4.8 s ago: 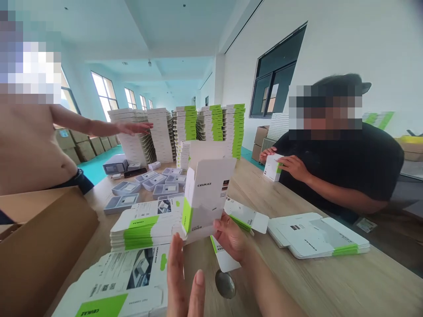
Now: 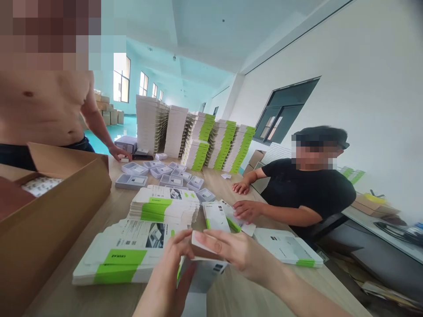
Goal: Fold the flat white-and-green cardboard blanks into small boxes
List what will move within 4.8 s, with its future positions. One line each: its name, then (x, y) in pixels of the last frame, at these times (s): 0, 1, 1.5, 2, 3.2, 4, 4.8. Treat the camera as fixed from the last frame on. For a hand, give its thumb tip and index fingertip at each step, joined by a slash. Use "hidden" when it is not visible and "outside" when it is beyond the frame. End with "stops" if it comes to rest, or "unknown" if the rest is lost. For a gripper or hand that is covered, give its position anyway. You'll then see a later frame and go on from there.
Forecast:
white-and-green cardboard box blank: (204, 267) (205, 264) (203, 269) (207, 268) (209, 265) (213, 261) (213, 253)
left hand: (182, 257)/(188, 259) (179, 264)/(191, 275) (186, 266)/(187, 241) (194, 260)/(209, 249) (192, 262)/(210, 246) (204, 242)/(203, 270) (199, 255)/(212, 239)
right hand: (218, 247)/(192, 235) (206, 247)/(206, 264) (209, 250)/(215, 262) (224, 252)/(223, 254) (252, 252)/(221, 246) (224, 239)/(218, 230) (224, 237)/(215, 230)

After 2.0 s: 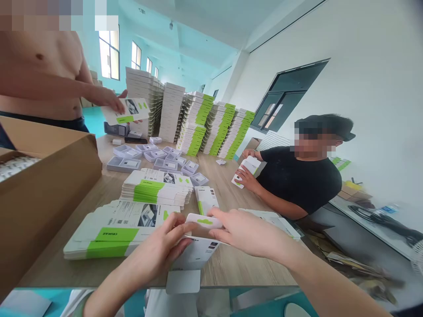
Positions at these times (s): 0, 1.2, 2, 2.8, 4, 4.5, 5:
white-and-green cardboard box blank: (197, 243) (199, 240) (203, 237) (203, 230) (204, 232) (203, 236) (199, 235)
left hand: (184, 236)/(200, 227) (183, 238)/(201, 224) (195, 221)/(193, 245) (190, 231)/(203, 218) (187, 222)/(182, 222) (184, 225)/(189, 225) (184, 225)/(185, 226)
right hand: (214, 229)/(213, 231) (240, 229)/(212, 224) (214, 218)/(209, 210) (215, 216)/(206, 210) (215, 224)/(214, 230) (217, 227)/(211, 235) (214, 228)/(204, 234)

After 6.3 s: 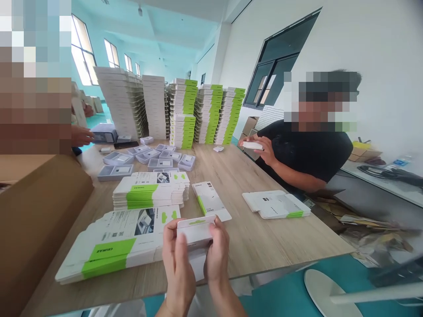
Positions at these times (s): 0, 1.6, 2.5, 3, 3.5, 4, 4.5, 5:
white-and-green cardboard box blank: (196, 234) (222, 197) (221, 183) stops
white-and-green cardboard box blank: (119, 241) (119, 241) (159, 259) (186, 271) (180, 292) (180, 276) (180, 263) (191, 258)
left hand: (178, 227)/(181, 226) (148, 268)/(149, 261) unknown
right hand: (209, 224)/(203, 227) (202, 210)/(206, 196) (199, 205)/(194, 205) (211, 234)/(207, 222) (193, 251)/(201, 254) (198, 247)/(187, 238) (195, 247)/(183, 255) (211, 261)/(208, 233)

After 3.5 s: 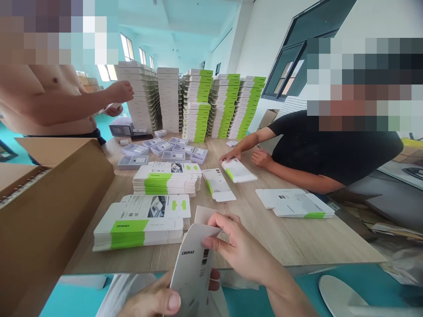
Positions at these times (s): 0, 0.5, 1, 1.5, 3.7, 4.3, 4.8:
white-and-green cardboard box blank: (193, 269) (193, 256) (193, 246) (204, 243) (215, 287) (206, 278) (202, 252)
left hand: (176, 295)/(206, 269) (187, 244)/(190, 242) (189, 234)/(190, 238) (192, 252)/(182, 223) outside/(203, 283) (200, 291)/(182, 264) (195, 263)/(195, 244)
right hand: (205, 236)/(212, 240) (210, 233)/(199, 225) (207, 233)/(195, 239) (222, 247)/(220, 222) (228, 264)/(189, 263) (213, 258)/(228, 273) (200, 234)/(218, 249)

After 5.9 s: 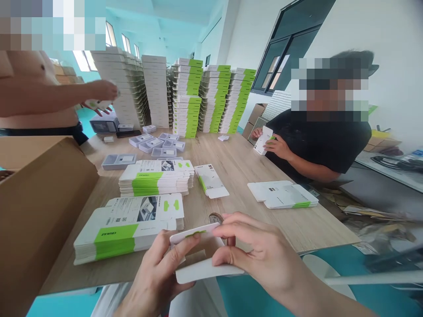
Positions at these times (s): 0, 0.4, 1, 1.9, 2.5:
white-and-green cardboard box blank: (200, 255) (198, 250) (197, 240) stops
left hand: (187, 263)/(197, 235) (197, 269)/(197, 233) (195, 249)/(190, 230) (174, 226)/(171, 236) (181, 235)/(185, 234)
right hand: (208, 244)/(213, 253) (217, 232)/(213, 235) (219, 225)/(211, 239) (213, 231)/(210, 233) (204, 234)/(201, 241)

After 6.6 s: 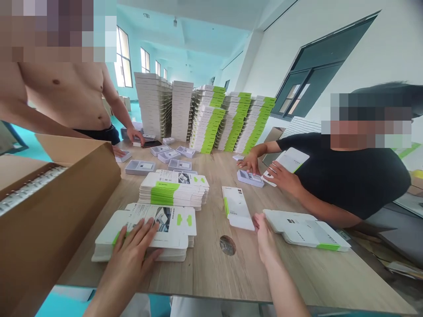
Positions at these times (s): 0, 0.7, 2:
white-and-green cardboard box blank: (147, 228) (157, 207) (210, 221)
left hand: (152, 240)/(159, 223) (150, 218)/(160, 208) (196, 228)/(206, 235)
right hand: (254, 210)/(254, 209) (215, 243)/(216, 231) (223, 190)/(225, 201)

